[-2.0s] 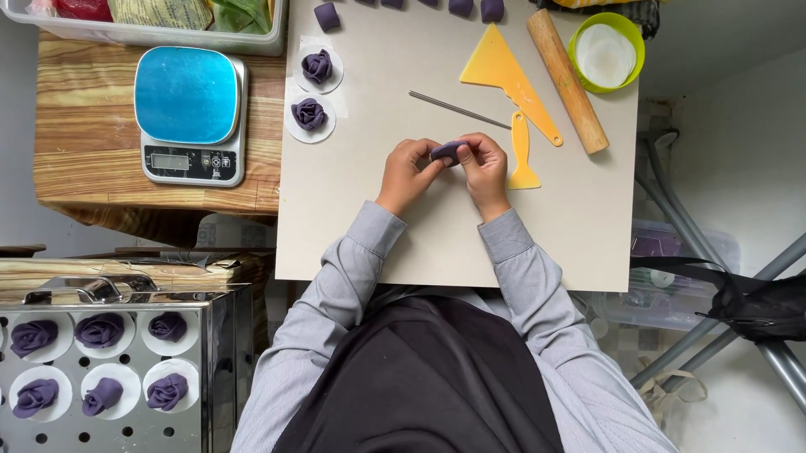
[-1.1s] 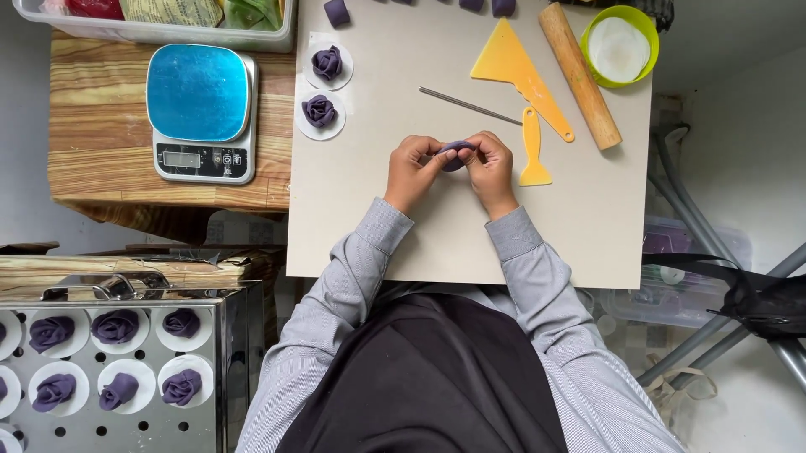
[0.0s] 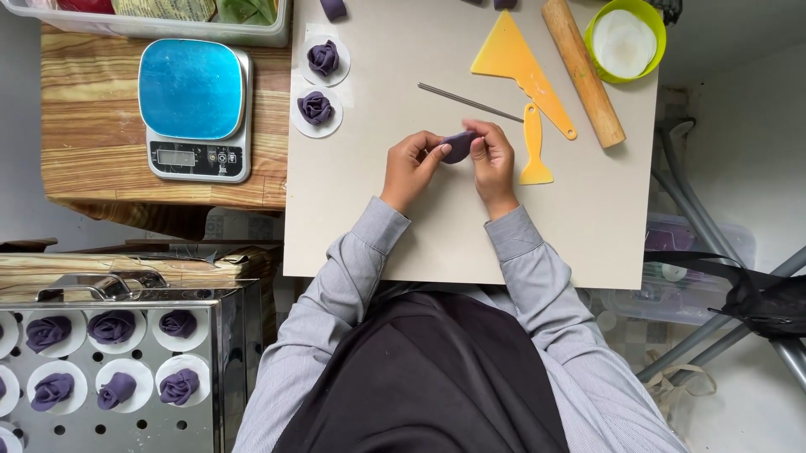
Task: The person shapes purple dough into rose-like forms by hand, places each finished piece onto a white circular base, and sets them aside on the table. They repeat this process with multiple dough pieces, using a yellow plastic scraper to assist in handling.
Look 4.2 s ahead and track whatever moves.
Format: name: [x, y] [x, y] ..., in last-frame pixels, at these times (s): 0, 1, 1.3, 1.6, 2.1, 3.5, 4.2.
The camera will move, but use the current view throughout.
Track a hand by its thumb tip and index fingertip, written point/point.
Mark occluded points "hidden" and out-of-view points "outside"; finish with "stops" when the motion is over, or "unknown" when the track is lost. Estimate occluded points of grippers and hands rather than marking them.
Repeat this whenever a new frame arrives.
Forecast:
left hand: [446, 146]/[447, 146] [453, 156]/[441, 125] [456, 153]/[452, 147] [453, 150]/[448, 153] [451, 147]/[448, 143] [457, 158]/[452, 158] [451, 149]/[446, 148]
right hand: [479, 140]/[465, 122] [463, 143]/[460, 139] [468, 138]/[464, 135] [458, 144]/[459, 144] [465, 139]/[463, 141] [458, 145]/[458, 148] [465, 141]/[465, 141]

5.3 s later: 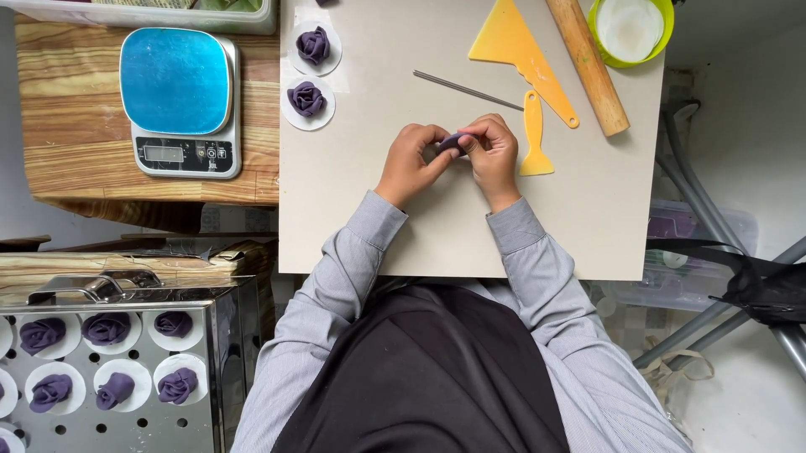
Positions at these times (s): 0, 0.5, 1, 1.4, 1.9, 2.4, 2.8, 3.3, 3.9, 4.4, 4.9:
left hand: [456, 151]/[450, 145] [445, 138]/[443, 136] [451, 145]/[447, 138] [445, 135]/[441, 134] [446, 135]/[441, 139] [442, 141]/[439, 116] [461, 155]/[454, 136] [445, 138]/[441, 138] [457, 148]/[451, 139] [456, 145]/[451, 142] [454, 148]/[448, 150]
right hand: [459, 136]/[461, 130] [455, 134]/[454, 136] [452, 138]/[452, 132] [467, 131]/[461, 124] [450, 151]/[447, 124] [463, 134]/[462, 135] [460, 134]/[463, 134] [451, 137]/[456, 139] [462, 136]/[463, 137] [457, 138]/[459, 136] [455, 136]/[453, 133]

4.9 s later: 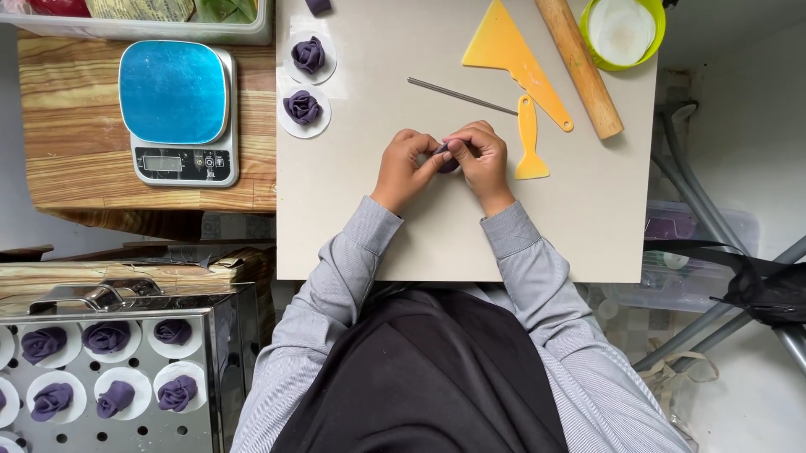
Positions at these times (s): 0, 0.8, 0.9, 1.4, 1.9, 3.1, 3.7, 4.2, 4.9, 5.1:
flattened purple dough piece: [446, 155] [443, 149] [444, 148] [446, 147] [444, 148] [435, 147] [443, 146] [449, 145] [454, 142] [462, 137]
left hand: [448, 153]/[442, 155] [442, 148]/[439, 146] [444, 148]/[441, 144] [443, 145]/[440, 145] [448, 152]/[443, 145] [434, 143]/[425, 123] [442, 152]/[434, 120] [446, 152]/[438, 119] [452, 151]/[441, 124] [432, 136]/[416, 105]
right hand: [448, 141]/[446, 139] [448, 144]/[452, 145] [452, 142]/[454, 143] [453, 137]/[453, 146] [452, 139]/[449, 132] [449, 138]/[451, 149] [454, 136]/[451, 139] [458, 132]/[459, 137] [458, 132]/[459, 137] [469, 126]/[467, 135]

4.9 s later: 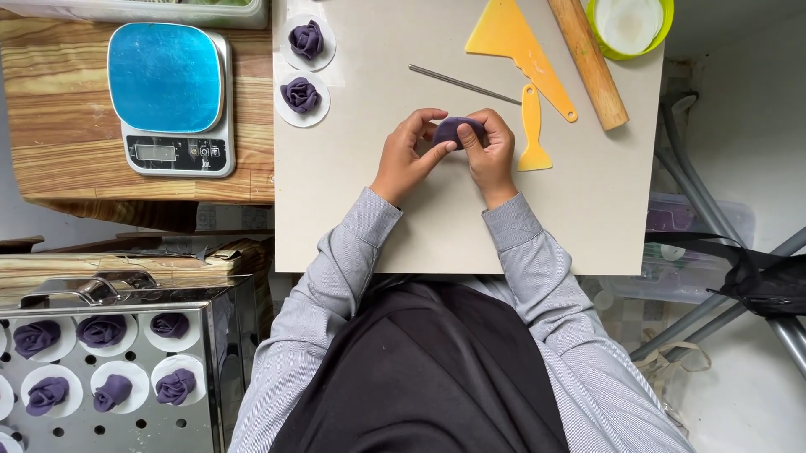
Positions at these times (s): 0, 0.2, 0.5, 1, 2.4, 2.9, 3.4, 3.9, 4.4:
flattened purple dough piece: [458, 132] [466, 127] [465, 125] [463, 116] [447, 118] [454, 125] [452, 127] [457, 126] [447, 131]
left hand: [456, 142]/[445, 114] [435, 126]/[420, 93] [261, 283]/[293, 105] [301, 342]/[286, 166] [450, 126]/[444, 108] [453, 134]/[450, 130] [448, 125]/[448, 126] [453, 133]/[448, 115] [448, 131]/[445, 108]
right hand: [463, 122]/[463, 127] [474, 116]/[471, 125] [472, 118]/[474, 122] [477, 104]/[474, 111] [460, 121]/[466, 95] [462, 119]/[459, 114] [465, 117]/[459, 120] [476, 111]/[471, 114] [460, 124]/[466, 127]

